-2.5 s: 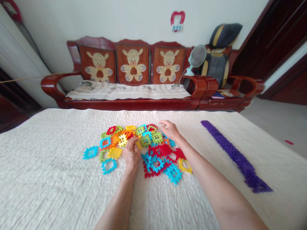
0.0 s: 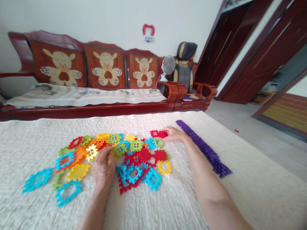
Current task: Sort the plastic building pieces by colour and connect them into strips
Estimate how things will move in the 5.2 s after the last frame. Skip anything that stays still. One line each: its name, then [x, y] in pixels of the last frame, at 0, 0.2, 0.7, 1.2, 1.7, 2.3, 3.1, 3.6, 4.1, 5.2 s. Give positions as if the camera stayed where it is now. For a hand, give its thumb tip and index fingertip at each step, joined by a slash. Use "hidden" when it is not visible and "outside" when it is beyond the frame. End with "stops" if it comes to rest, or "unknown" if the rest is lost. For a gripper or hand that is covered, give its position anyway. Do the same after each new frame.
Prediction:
red square piece: [163, 134] [164, 130] [167, 128] [167, 126] [169, 123] stops
red window piece: [155, 134] [155, 134] [155, 134] [155, 134] [155, 134] [155, 134] [164, 124] [156, 130] stops
solid red square piece: [145, 155] [145, 155] [145, 155] [145, 155] [145, 155] [145, 155] [145, 155] [145, 155] [147, 153] [170, 133]
right hand: [165, 140]/[161, 131] [164, 135]/[162, 127] [167, 131]/[166, 126] [164, 128]/[169, 124] [168, 125]/[170, 122] [160, 133]/[156, 128] [166, 126]/[165, 121] [157, 138]/[155, 136] [152, 160]/[145, 148] [168, 134]/[171, 131]

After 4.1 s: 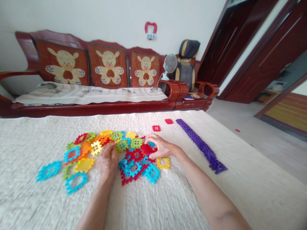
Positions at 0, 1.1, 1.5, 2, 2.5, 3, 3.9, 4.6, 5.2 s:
red window piece: [156, 128] [156, 128] [156, 128] [156, 128] [156, 128] [172, 122] stops
solid red square piece: [147, 149] [170, 131] [170, 122] [170, 121] [169, 122] hidden hidden hidden hidden
right hand: [152, 156]/[146, 145] [167, 132]/[171, 130] [168, 122]/[171, 119] [167, 122]/[169, 118] [153, 131]/[156, 126] [169, 123]/[174, 119] stops

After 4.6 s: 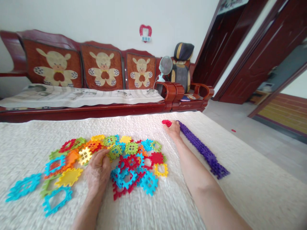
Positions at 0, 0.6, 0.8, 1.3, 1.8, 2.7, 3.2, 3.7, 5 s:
solid red square piece: [157, 158] [157, 158] [157, 158] [157, 158] [157, 158] [156, 158] [156, 157] [169, 125] [169, 125]
right hand: [165, 125]/[170, 123] [165, 126]/[170, 122] [165, 125]/[170, 122] [165, 125]/[170, 121] [165, 125]/[170, 122] [161, 166]/[156, 155] [162, 166]/[159, 155] [166, 127]/[171, 125] [166, 126]/[173, 124]

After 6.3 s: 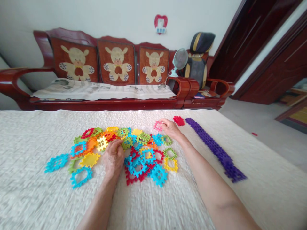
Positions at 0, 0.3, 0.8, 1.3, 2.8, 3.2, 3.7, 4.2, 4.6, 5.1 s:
red window piece: [159, 126] [163, 127] [179, 120] [183, 123] [182, 123] [182, 123] [182, 123] hidden hidden hidden
red frame piece: [158, 156] [158, 156] [158, 156] [158, 156] [158, 156] [160, 155] [181, 135] [184, 128] [184, 125] [184, 125]
right hand: [161, 126]/[157, 123] [163, 129]/[164, 123] [175, 122]/[179, 115] [180, 125]/[185, 120] [162, 149]/[162, 147] [160, 151]/[160, 150] [185, 131]/[182, 129] [180, 130]/[183, 126] [180, 126]/[185, 122] [180, 126]/[184, 122]

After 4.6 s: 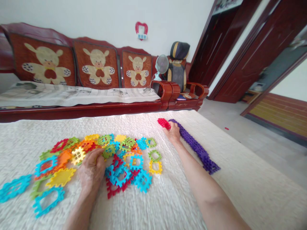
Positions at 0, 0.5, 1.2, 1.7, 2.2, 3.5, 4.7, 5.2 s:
red frame piece: hidden hidden hidden hidden hidden [144, 130] [169, 126] [168, 127]
left hand: [100, 155]/[103, 150] [100, 156]/[103, 151] [98, 156]/[104, 151] [87, 160]/[94, 152] [90, 159]/[97, 151] [93, 157]/[97, 151] stops
right hand: [164, 128]/[168, 123] [164, 127]/[168, 123] [156, 129]/[154, 126] [123, 165]/[114, 164] [131, 146]/[130, 149] [146, 128]/[144, 125] [166, 127]/[171, 121] [164, 128]/[168, 123]

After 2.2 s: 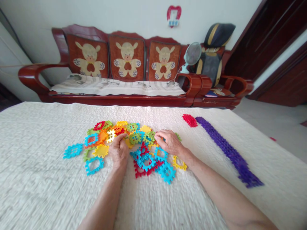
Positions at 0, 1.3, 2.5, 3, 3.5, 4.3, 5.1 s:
red frame piece: hidden [170, 124] [196, 123] stops
left hand: [121, 141]/[126, 136] [123, 140]/[126, 136] [124, 141]/[126, 137] [124, 141]/[126, 136] [124, 141]/[125, 137] [118, 142]/[123, 136] [128, 142]/[134, 138]
right hand: [157, 137]/[155, 139] [172, 122]/[169, 118] [193, 124]/[199, 119] [190, 124]/[195, 120] [191, 123]/[195, 118] [160, 139]/[156, 139] [162, 146]/[157, 151]

